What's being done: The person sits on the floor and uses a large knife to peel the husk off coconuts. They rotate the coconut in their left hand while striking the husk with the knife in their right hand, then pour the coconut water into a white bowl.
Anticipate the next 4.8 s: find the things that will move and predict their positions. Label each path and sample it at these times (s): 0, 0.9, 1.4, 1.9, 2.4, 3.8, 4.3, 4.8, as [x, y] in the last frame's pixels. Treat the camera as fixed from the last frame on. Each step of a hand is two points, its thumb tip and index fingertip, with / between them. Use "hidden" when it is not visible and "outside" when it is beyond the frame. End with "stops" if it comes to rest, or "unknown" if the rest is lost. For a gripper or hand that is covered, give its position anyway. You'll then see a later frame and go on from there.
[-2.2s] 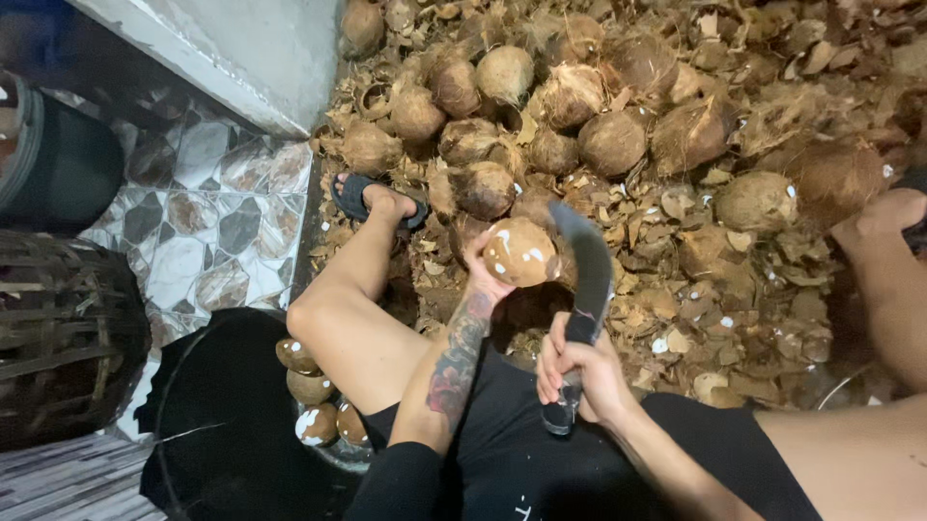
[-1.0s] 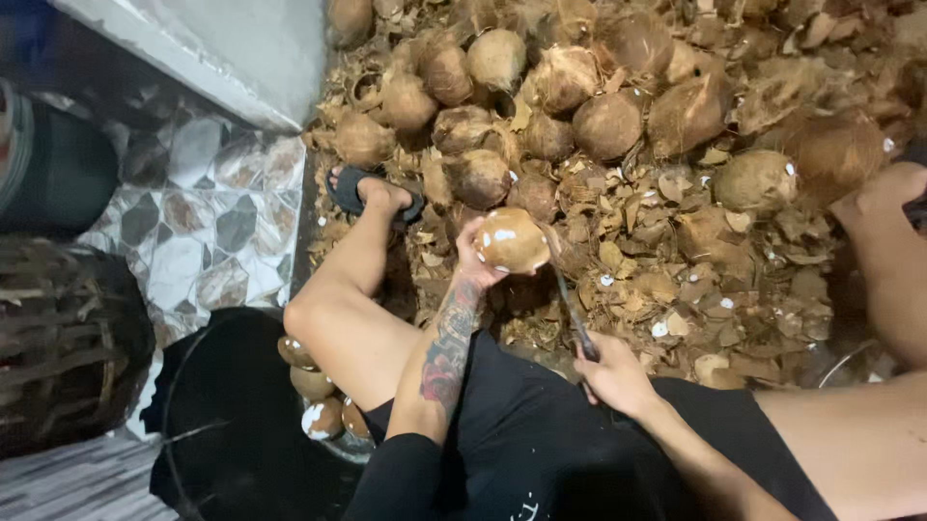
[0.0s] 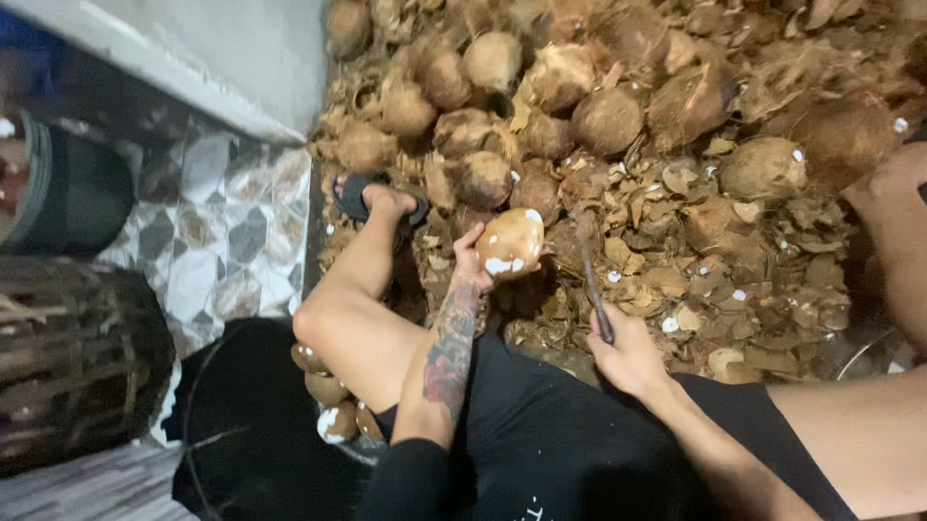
large curved knife: [592, 287] [552, 289] [575, 275] [575, 293] [610, 268] [602, 267] [608, 276] [608, 276]
peeled coconut with white patches: [511, 243] [513, 234] [519, 237] [526, 253] [513, 240] [524, 254] [408, 196] [245, 407]
left hand: [490, 233]/[512, 228] [484, 223]/[513, 229] [497, 221]/[516, 227] [509, 224]/[523, 232] [483, 230]/[503, 225] [507, 230]/[499, 238] [371, 235]/[353, 199] [206, 420]/[207, 422]
right hand: [590, 352]/[595, 350] [571, 350]/[572, 328] [587, 347]/[594, 335] [586, 346]/[592, 335] [610, 331]/[616, 321] [612, 312]/[630, 279] [423, 251]/[408, 205] [272, 382]/[261, 391]

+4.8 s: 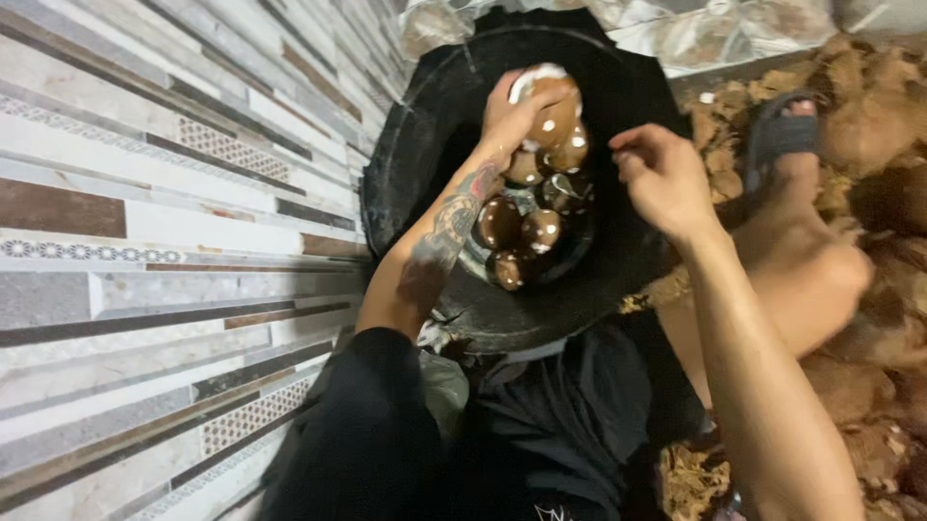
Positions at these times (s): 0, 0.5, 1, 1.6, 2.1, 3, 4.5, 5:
peeled coconut with white patches: [546, 106] [492, 145] stops
brown coconut: [886, 333] [886, 333] [886, 333] [886, 333] [892, 328] [813, 507] [822, 478] [825, 462]
left hand: [570, 96]/[544, 81] [479, 129]/[476, 149] [497, 95]/[492, 112] outside [921, 377]/[833, 288] [838, 514]/[867, 509] [848, 460]/[871, 462] [860, 436]/[783, 413]
right hand: [631, 169]/[614, 155] [591, 222]/[586, 217] [601, 198]/[601, 158] outside outside outside outside [808, 492]/[853, 507]

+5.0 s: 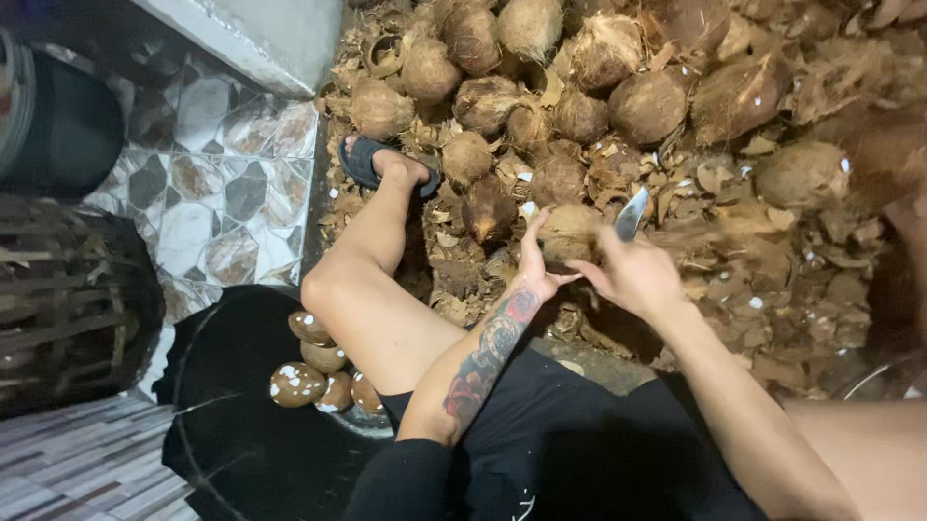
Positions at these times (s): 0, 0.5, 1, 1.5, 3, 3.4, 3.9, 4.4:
large curved knife: [630, 220] [630, 220] [630, 220] [630, 220] [654, 256] [585, 310] [593, 301] [587, 307]
brown coconut: [571, 239] [574, 229] [571, 225] [558, 243] [522, 232] [534, 251] [546, 240] [538, 241]
left hand: [548, 212]/[551, 237] [549, 208]/[563, 232] [533, 216]/[556, 212] [514, 227]/[544, 226] [491, 211]/[522, 213] [508, 222]/[533, 223] [524, 213]/[541, 219] [510, 219]/[536, 229]
right hand: [577, 273]/[596, 240] [593, 217]/[601, 218] [734, 185]/[729, 191] [848, 46]/[851, 68] [605, 326]/[621, 333] [595, 370]/[596, 373] [593, 361]/[601, 371] [596, 368]/[603, 370]

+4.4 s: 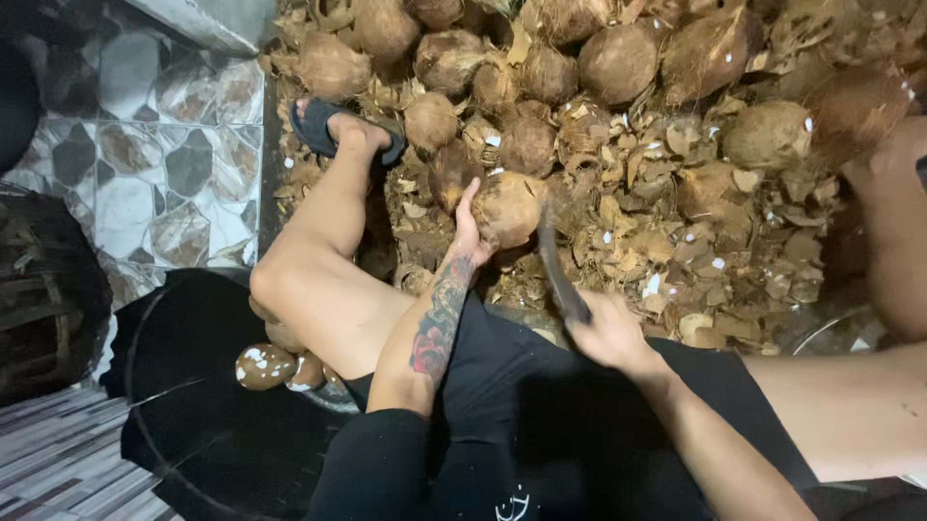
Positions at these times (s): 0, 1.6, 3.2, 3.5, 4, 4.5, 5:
large curved knife: [558, 275] [563, 276] [642, 420] [614, 277] [602, 307] [576, 295] [611, 336]
left hand: [479, 186]/[506, 195] [481, 187]/[502, 195] [491, 180]/[519, 182] [484, 164]/[513, 163] [482, 181]/[507, 183] [482, 182]/[507, 185] [498, 199]/[511, 203]
right hand: [567, 336]/[574, 336] [568, 334]/[579, 330] [575, 348]/[583, 354] [598, 333]/[599, 337] [581, 344]/[584, 362] [568, 337]/[576, 352] [567, 341]/[587, 337]

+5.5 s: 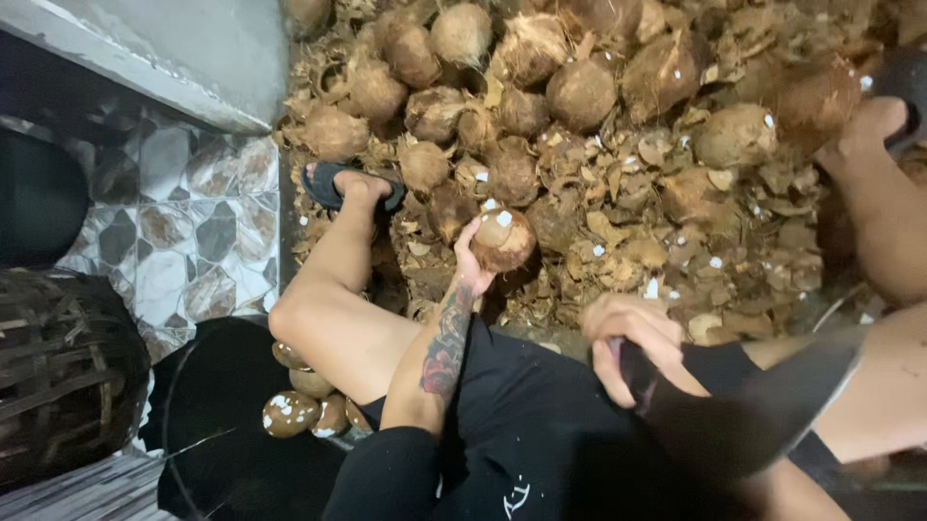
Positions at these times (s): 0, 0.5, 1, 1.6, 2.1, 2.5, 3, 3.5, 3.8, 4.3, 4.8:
large curved knife: [717, 420] [543, 271] [744, 287] [701, 317] [598, 258] [587, 296] [601, 305] [550, 269] [603, 253] [574, 270] [587, 254]
right hand: [580, 341]/[586, 351] [561, 353]/[566, 358] [606, 362]/[616, 356] [586, 348]/[595, 352] [587, 343]/[591, 341] [590, 336]/[600, 351] [587, 337]/[592, 368] [564, 326]/[571, 331] [578, 342]/[587, 345] [578, 347]/[585, 348] [587, 324]/[598, 344]

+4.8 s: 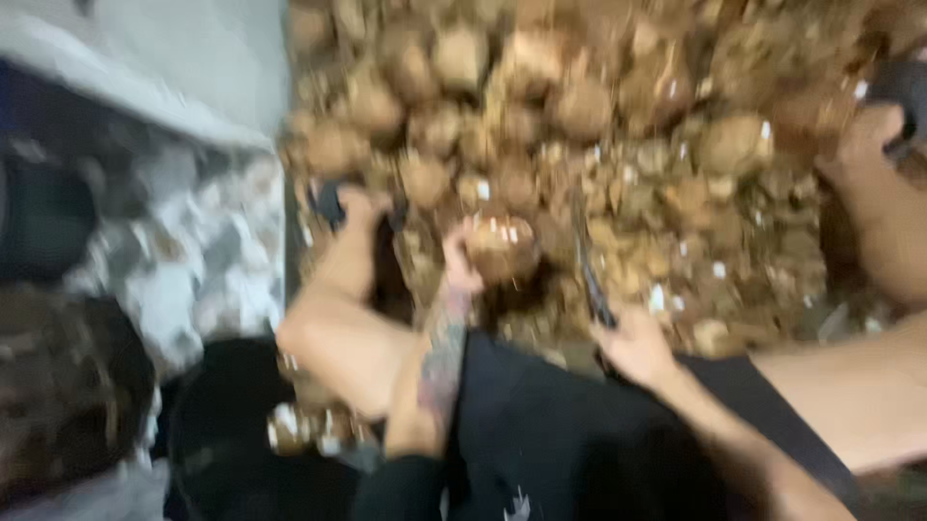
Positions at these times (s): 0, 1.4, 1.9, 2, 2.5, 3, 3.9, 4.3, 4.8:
large curved knife: [589, 275] [736, 420] [704, 299] [725, 443] [708, 351] [628, 282] [569, 295] [623, 278] [573, 284]
brown coconut: [501, 249] [502, 264] [504, 268] [502, 265] [501, 262] [496, 267] [509, 255] [514, 272] [503, 253]
left hand: [472, 234]/[497, 234] [480, 240]/[501, 249] [488, 243]/[505, 250] [489, 252]/[506, 258] [477, 240]/[498, 244] [468, 230]/[492, 235] [478, 237]/[499, 236] [497, 247]/[515, 252] [479, 228]/[504, 234]
right hand: [593, 345]/[605, 365] [587, 353]/[593, 356] [598, 359]/[606, 361] [589, 360]/[595, 358] [590, 365]/[596, 370] [601, 353]/[609, 354] [578, 361]/[589, 358] [600, 348]/[614, 353] [586, 358]/[596, 353]

